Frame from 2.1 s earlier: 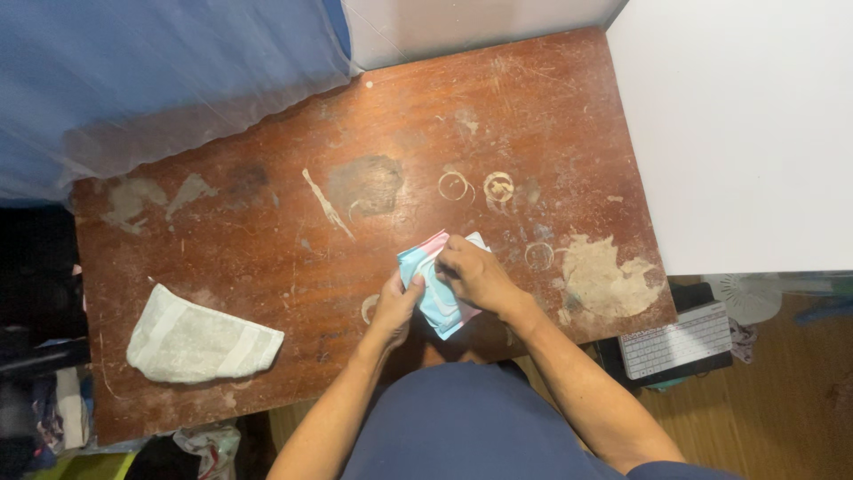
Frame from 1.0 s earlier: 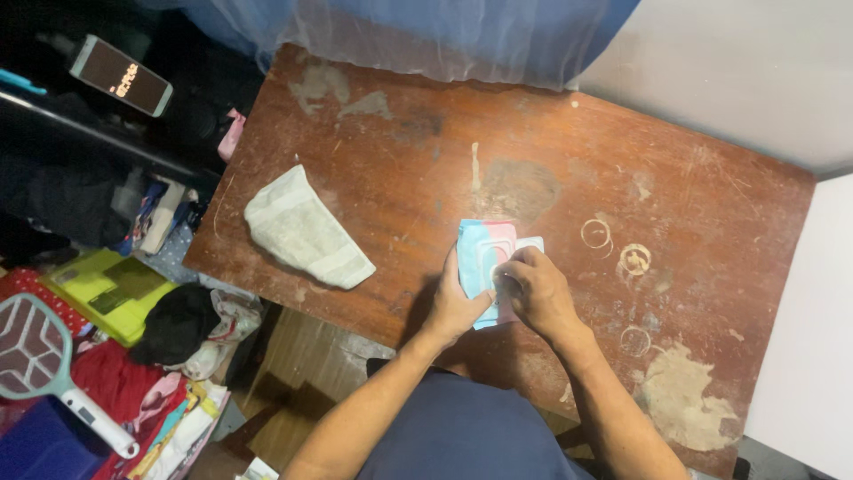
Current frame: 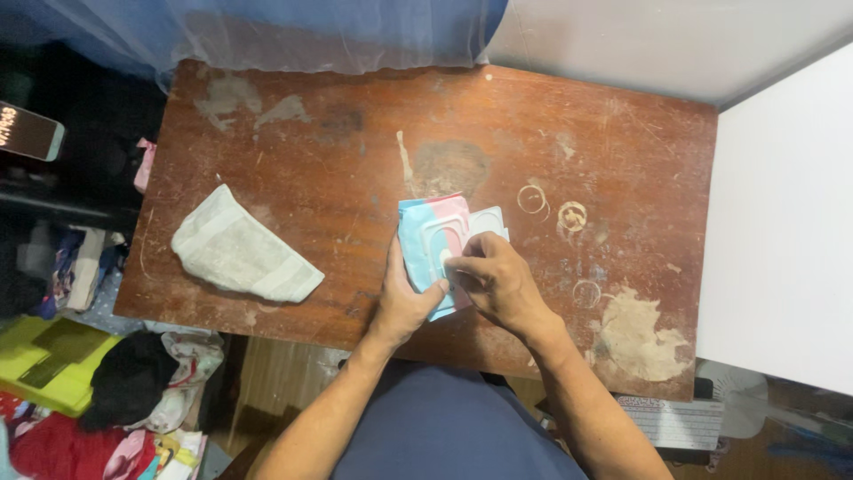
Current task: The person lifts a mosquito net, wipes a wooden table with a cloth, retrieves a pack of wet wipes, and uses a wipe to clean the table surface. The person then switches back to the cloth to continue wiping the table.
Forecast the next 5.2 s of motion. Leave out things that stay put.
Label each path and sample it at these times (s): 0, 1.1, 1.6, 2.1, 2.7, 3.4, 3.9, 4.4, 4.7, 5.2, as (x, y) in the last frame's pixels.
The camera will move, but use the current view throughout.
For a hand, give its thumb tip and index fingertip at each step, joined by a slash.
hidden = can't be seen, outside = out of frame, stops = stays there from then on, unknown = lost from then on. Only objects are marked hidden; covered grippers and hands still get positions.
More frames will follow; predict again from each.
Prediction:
blue and pink wet wipes pack: (436, 253) (465, 254) (465, 258) (465, 259) (467, 263) (472, 264) stops
left hand: (445, 283)/(412, 220) (465, 286)/(423, 222) (461, 279)/(433, 219) (465, 284)/(466, 241) stops
right hand: (456, 275)/(451, 261) (476, 270)/(482, 270) (481, 267)/(485, 257) (479, 280)/(480, 275) (475, 286)/(484, 285) (488, 284)/(480, 268) (483, 290)/(482, 285) (491, 281)/(486, 258) (488, 282)/(480, 273) (491, 264)/(493, 255)

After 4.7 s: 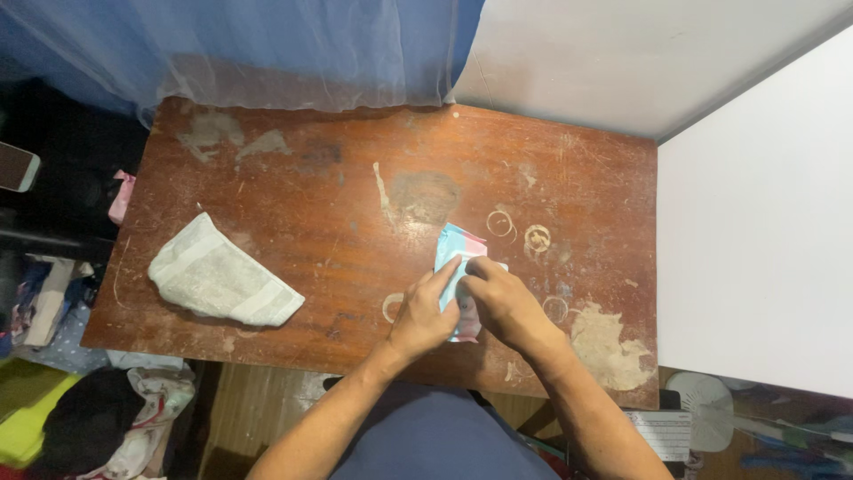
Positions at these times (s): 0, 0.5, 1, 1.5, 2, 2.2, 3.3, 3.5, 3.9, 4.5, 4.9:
blue and pink wet wipes pack: (458, 279) (461, 282) (459, 280) (452, 280) (440, 282) (433, 279) (423, 275) (416, 278) (393, 292) (396, 289) (391, 283)
white wet wipe: hidden (473, 283) (465, 285) (457, 287) (446, 286) (445, 281) (444, 278) (453, 279) (474, 279) (551, 338) (618, 309)
left hand: (452, 298)/(456, 254) (455, 300)/(455, 255) (452, 300)/(456, 255) (448, 301)/(446, 256) (434, 300)/(430, 255) (428, 298)/(422, 255) (416, 294)/(424, 270) (410, 296)/(418, 271) (398, 302)/(394, 285) (398, 300)/(390, 281) (403, 287)/(370, 253)
right hand: (473, 296)/(466, 287) (476, 278)/(477, 269) (470, 287)/(469, 279) (460, 307)/(455, 271) (449, 278)/(451, 265) (443, 283)/(445, 261) (465, 254)/(453, 264) (483, 245)/(472, 258) (493, 265)/(485, 263) (566, 326)/(566, 324) (610, 329)/(609, 313)

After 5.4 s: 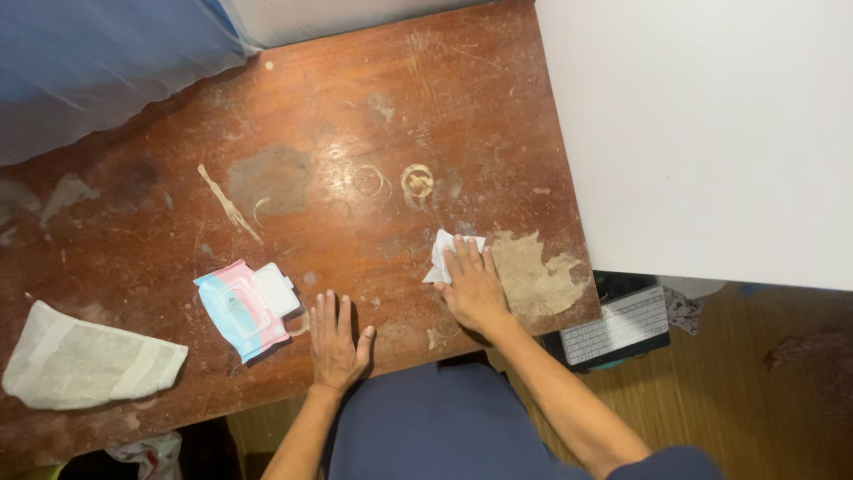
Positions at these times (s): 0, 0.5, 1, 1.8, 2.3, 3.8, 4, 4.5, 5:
white wet wipe: (452, 256) (495, 219) (468, 226) (526, 229) (517, 220) (568, 239) (475, 253) (515, 279) (578, 281)
right hand: (439, 286)/(448, 250) (450, 250)/(477, 213) (440, 258)/(466, 219) (491, 240)/(521, 211) (472, 237)/(503, 208) (528, 246)/(563, 219) (447, 278)/(478, 246) (476, 300)/(510, 277) (527, 292)/(565, 276)

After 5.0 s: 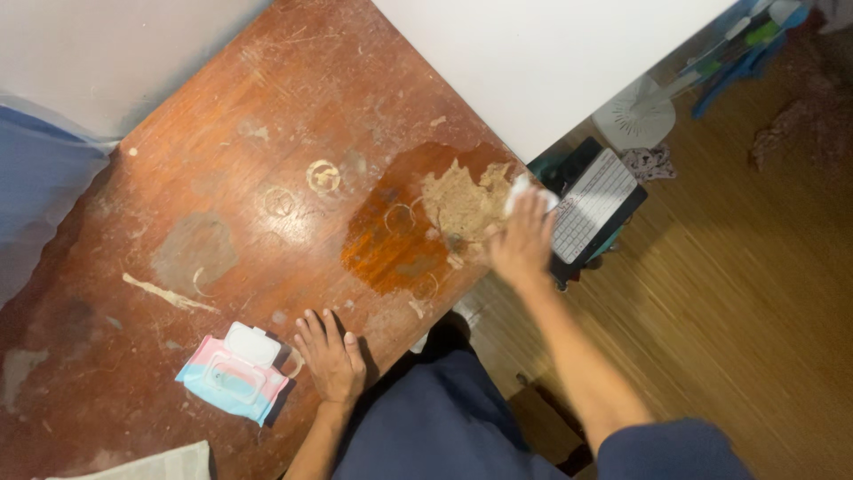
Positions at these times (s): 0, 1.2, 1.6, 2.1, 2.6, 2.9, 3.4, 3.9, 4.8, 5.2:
white wet wipe: (529, 197) (521, 193) (505, 197) (535, 208) (530, 207) (525, 221) (468, 242) (450, 173) (436, 135) (367, 194)
left hand: (350, 335)/(325, 311) (346, 334)/(322, 311) (344, 335)/(322, 311) (343, 336)/(322, 312) (342, 336)/(321, 313) (345, 337)/(323, 313) (349, 337)/(324, 313) (359, 336)/(329, 312) (381, 330)/(342, 304) (382, 330)/(340, 304)
right hand: (488, 230)/(516, 199) (487, 208)/(520, 180) (468, 215)/(500, 186) (499, 223)/(533, 196) (494, 223)/(535, 205) (487, 233)/(527, 212) (437, 265)/(466, 228) (412, 200)/(441, 169) (410, 181)/(424, 147) (364, 229)/(361, 193)

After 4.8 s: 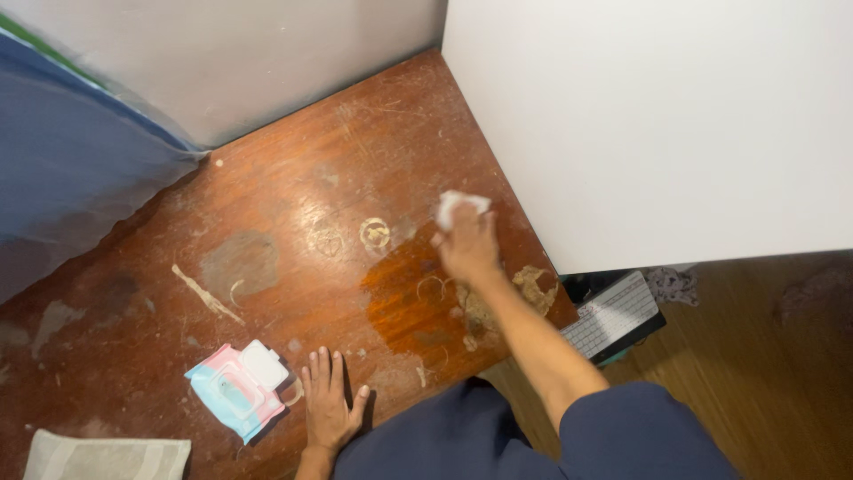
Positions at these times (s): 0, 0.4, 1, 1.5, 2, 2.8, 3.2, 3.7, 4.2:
white wet wipe: (461, 211) (384, 253) (424, 233) (400, 294) (371, 332) (404, 358) (457, 346) (500, 302) (502, 289)
left hand: (365, 386)/(335, 352) (367, 386)/(333, 351) (366, 386)/(333, 352) (363, 388)/(330, 354) (358, 387)/(329, 355) (338, 395)/(323, 362) stops
right hand: (427, 248)/(447, 218) (373, 287)/(378, 250) (404, 274)/(415, 247) (392, 331)/(400, 298) (368, 366)/(379, 318) (395, 398)/(407, 358) (430, 380)/(454, 347) (464, 324)/(488, 291) (465, 313)/(491, 281)

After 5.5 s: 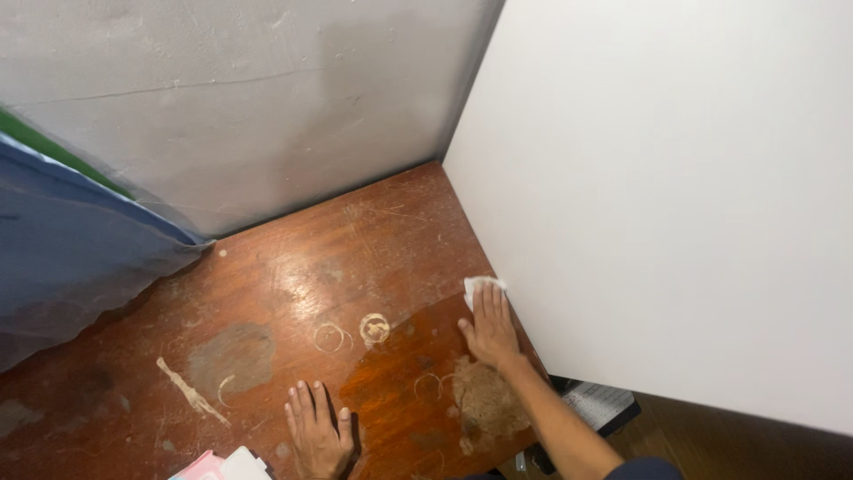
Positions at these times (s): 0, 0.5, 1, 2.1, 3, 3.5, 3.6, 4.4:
white wet wipe: (484, 292) (447, 174) (435, 147) (477, 270) (424, 179) (473, 313) (477, 333) (409, 173)
left hand: (344, 408)/(314, 383) (355, 404)/(321, 377) (357, 400)/(321, 376) (356, 409)/(320, 382) (366, 402)/(326, 375) (365, 413)/(325, 388) (365, 415)/(324, 389) (378, 413)/(334, 387)
right hand: (461, 317)/(481, 284) (428, 201)/(445, 168) (412, 170)/(432, 141) (462, 305)/(474, 269) (405, 214)/(419, 176) (464, 352)/(470, 313) (467, 371)/(473, 330) (388, 200)/(405, 165)

